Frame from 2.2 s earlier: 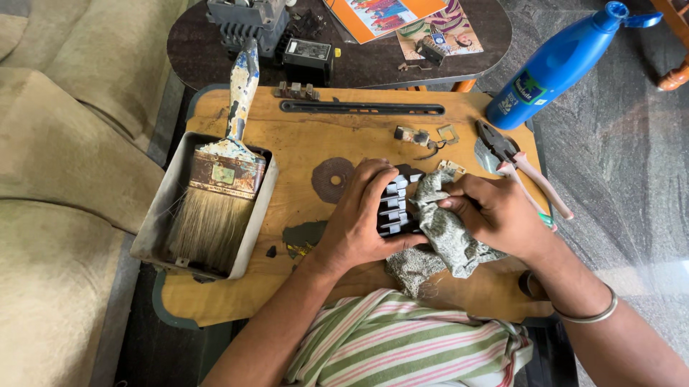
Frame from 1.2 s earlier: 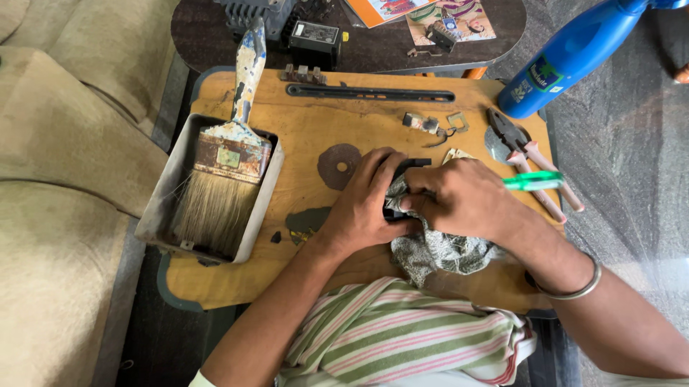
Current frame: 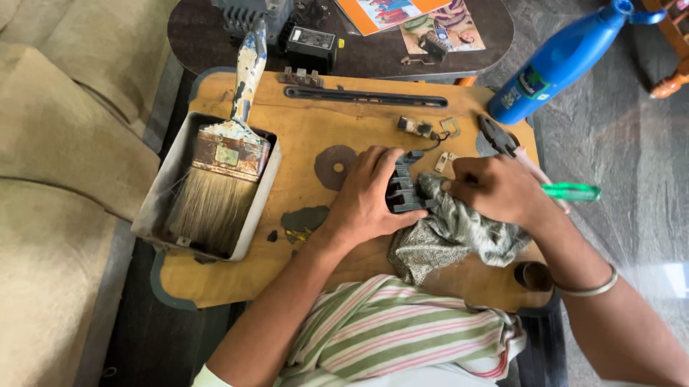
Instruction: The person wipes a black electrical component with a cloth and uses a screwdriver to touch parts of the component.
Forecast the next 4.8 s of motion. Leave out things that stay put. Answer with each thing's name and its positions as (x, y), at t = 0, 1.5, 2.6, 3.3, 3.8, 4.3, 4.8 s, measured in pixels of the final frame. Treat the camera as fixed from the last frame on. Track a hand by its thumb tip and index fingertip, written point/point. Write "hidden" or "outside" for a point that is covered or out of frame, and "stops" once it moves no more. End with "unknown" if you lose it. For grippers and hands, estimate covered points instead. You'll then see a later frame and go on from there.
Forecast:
black ribbed electrical component: (403, 185) (395, 157) (391, 142) stops
grey speckled cloth: (452, 232) (457, 202) (461, 200) (455, 205) (459, 212) (469, 214) (444, 228)
green-handled screwdriver: (554, 191) (523, 181) (544, 137) hidden hidden hidden (557, 202)
left hand: (424, 215)/(401, 150) (416, 191)/(394, 124) (450, 135)/(441, 132) (457, 132)/(457, 122) (467, 147)/(464, 133) (467, 183)/(475, 140) (417, 197)/(377, 143)
right hand: (441, 185)/(465, 189) (484, 134)/(486, 131) (495, 153)/(497, 150) (485, 173)/(501, 171) (488, 159)/(495, 118) (484, 152)/(483, 139) (455, 158)/(476, 148)

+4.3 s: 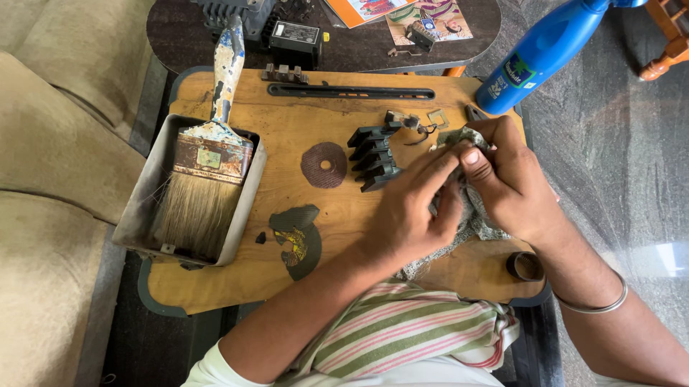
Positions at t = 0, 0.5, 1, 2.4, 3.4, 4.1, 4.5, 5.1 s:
black ribbed electrical component: (376, 157) (376, 157) (391, 163) (377, 165) (378, 170) (383, 172) (381, 169) (397, 169)
grey speckled cloth: (458, 215) (433, 229) (431, 224) (414, 231) (415, 233) (415, 234) (413, 235) (439, 225)
green-handled screwdriver: hidden (544, 202) (538, 187) (520, 201) (518, 202) (505, 204) (509, 211) (557, 216)
left hand: (455, 184)/(462, 141) (405, 199)/(364, 145) (420, 198)/(392, 120) (413, 206)/(397, 128) (412, 204)/(398, 129) (411, 209)/(400, 129) (410, 209)/(396, 132) (418, 210)/(409, 141)
right hand: (471, 153)/(470, 140) (442, 159)/(463, 148) (438, 181)/(432, 171) (421, 186)/(417, 180) (427, 182)/(412, 177) (420, 182)/(409, 175) (421, 188)/(409, 182) (472, 173)/(473, 173)

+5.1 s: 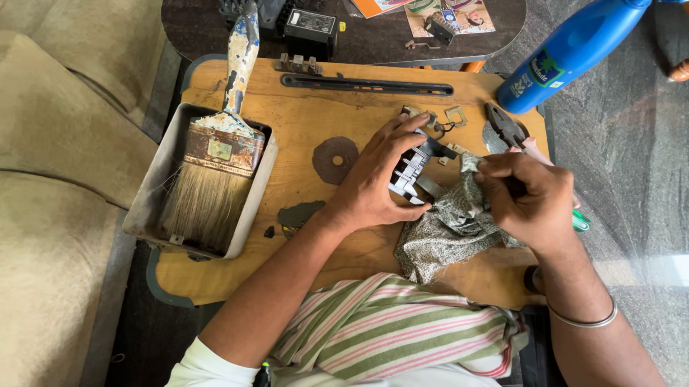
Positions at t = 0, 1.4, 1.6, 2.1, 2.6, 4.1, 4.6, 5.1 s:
grey speckled cloth: (450, 224) (437, 228) (435, 228) (433, 228) (433, 229) (446, 230) (455, 223) (446, 224)
green-handled screwdriver: (576, 219) (533, 210) (532, 209) (537, 209) (535, 201) (557, 228) (556, 196) (554, 192)
left hand: (429, 207)/(424, 136) (427, 201)/(418, 126) (429, 204)/(417, 124) (430, 206)/(418, 123) (426, 206)/(418, 122) (429, 206)/(410, 125) (433, 195)/(406, 133) (429, 190)/(405, 134)
right hand: (487, 171)/(489, 171) (443, 176)/(440, 172) (442, 173)/(439, 169) (443, 172)/(441, 167) (441, 166)/(430, 160) (473, 182)/(464, 175) (454, 165)/(456, 156) (452, 162)/(446, 159)

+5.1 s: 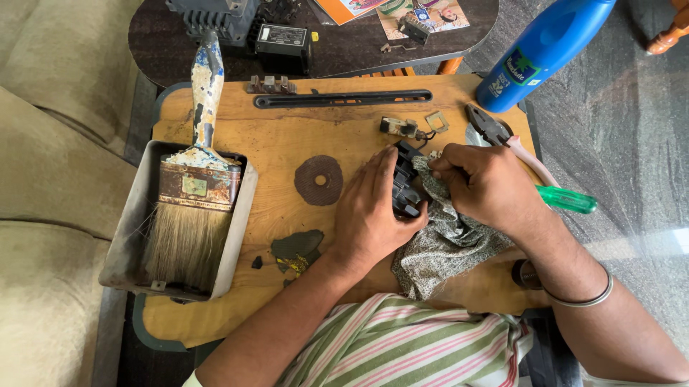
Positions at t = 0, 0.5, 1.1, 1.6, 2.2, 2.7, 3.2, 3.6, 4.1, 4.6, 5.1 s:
black ribbed electrical component: (407, 181) (406, 190) (409, 181) (405, 174) (411, 169) (411, 168) (408, 167) (411, 169) (411, 169) (408, 158) (417, 170)
grey speckled cloth: (444, 236) (440, 239) (441, 243) (447, 244) (428, 254) (429, 252) (434, 250) (429, 254) (427, 256) (424, 256) (462, 250)
green-handled screwdriver: (552, 197) (535, 183) (554, 211) (573, 233) (548, 265) (551, 253) (568, 250) (550, 254) (559, 268) (527, 240) hidden
left hand: (423, 202)/(391, 147) (420, 203)/(392, 150) (419, 200)/(391, 152) (424, 206)/(380, 149) (392, 198)/(385, 157) (402, 204)/(385, 158) (413, 196)/(386, 158) (395, 199)/(388, 159) (403, 200)/(385, 158) (398, 193)/(380, 152) (420, 211)/(390, 152)
right hand: (443, 171)/(437, 169) (433, 176)/(426, 165) (447, 178)/(442, 176) (469, 191)/(462, 194) (434, 203)/(423, 198) (435, 197)/(430, 194) (430, 196)/(431, 192) (428, 196)/(436, 190) (439, 206)/(440, 190) (423, 194)/(436, 177) (491, 171)/(493, 177)

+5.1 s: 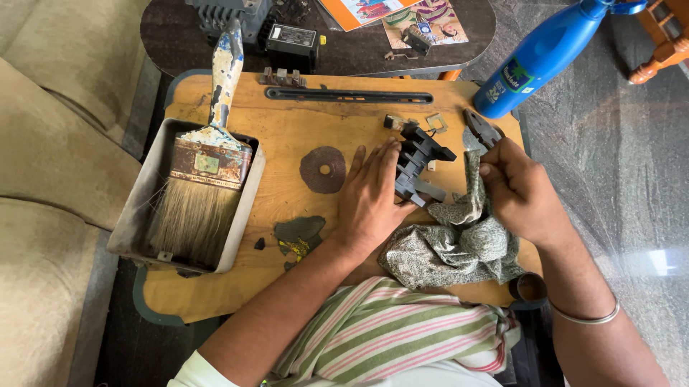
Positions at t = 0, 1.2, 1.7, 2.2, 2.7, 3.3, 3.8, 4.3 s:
black ribbed electrical component: (418, 163) (397, 152) (396, 156) (408, 150) stops
grey speckled cloth: (458, 239) (431, 239) (449, 252) (427, 248) (425, 247) stops
green-handled screwdriver: hidden (525, 229) (524, 230) (524, 231) (518, 218) (513, 218) (520, 219) (515, 229)
left hand: (418, 203)/(395, 145) (384, 188)/(377, 142) (409, 178)/(369, 143) (391, 167)/(381, 146) (380, 161)/(389, 143) (382, 164)/(389, 141) (390, 163)/(384, 144) (396, 169)/(385, 143)
right hand: (485, 166)/(487, 172) (418, 162)/(424, 162) (484, 196)/(480, 197) (422, 200)/(428, 198) (422, 189)/(422, 188) (420, 189)/(425, 191) (431, 193)/(433, 193) (420, 196)/(426, 194)

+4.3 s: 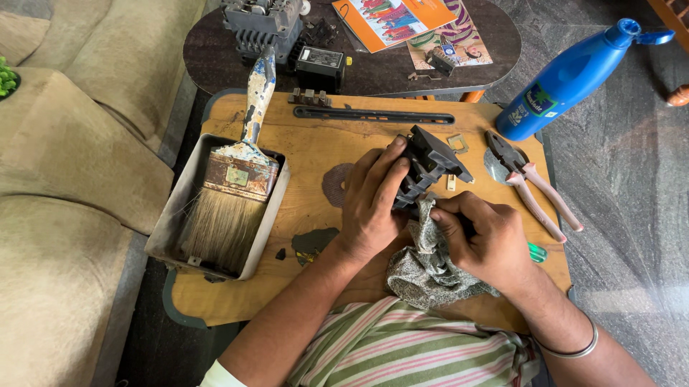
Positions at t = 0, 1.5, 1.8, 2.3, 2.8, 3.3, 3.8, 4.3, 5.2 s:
black ribbed electrical component: (426, 167) (418, 186) (416, 189) (418, 188) (418, 188) (416, 183) (417, 178) stops
grey speckled cloth: (436, 267) (444, 257) (441, 259) (448, 259) (452, 257) (463, 261) (460, 261) (448, 261) (449, 259)
green-handled screwdriver: (534, 252) hidden hidden hidden hidden (584, 245) (569, 250) (534, 240) (532, 231)
left hand: (414, 186)/(402, 162) (408, 204)/(410, 159) (411, 205)/(410, 158) (413, 208)/(411, 159) (409, 212)/(413, 163) (417, 211)/(399, 164) (404, 214)/(394, 164) (399, 208)/(396, 158) (404, 211)/(399, 162)
right hand: (437, 213)/(443, 212) (439, 179)/(446, 182) (436, 178)/(444, 183) (442, 186)/(454, 195) (442, 188)/(449, 192) (465, 199)/(471, 201) (455, 200)/(451, 194) (441, 201)/(434, 192) (441, 197)/(435, 188)

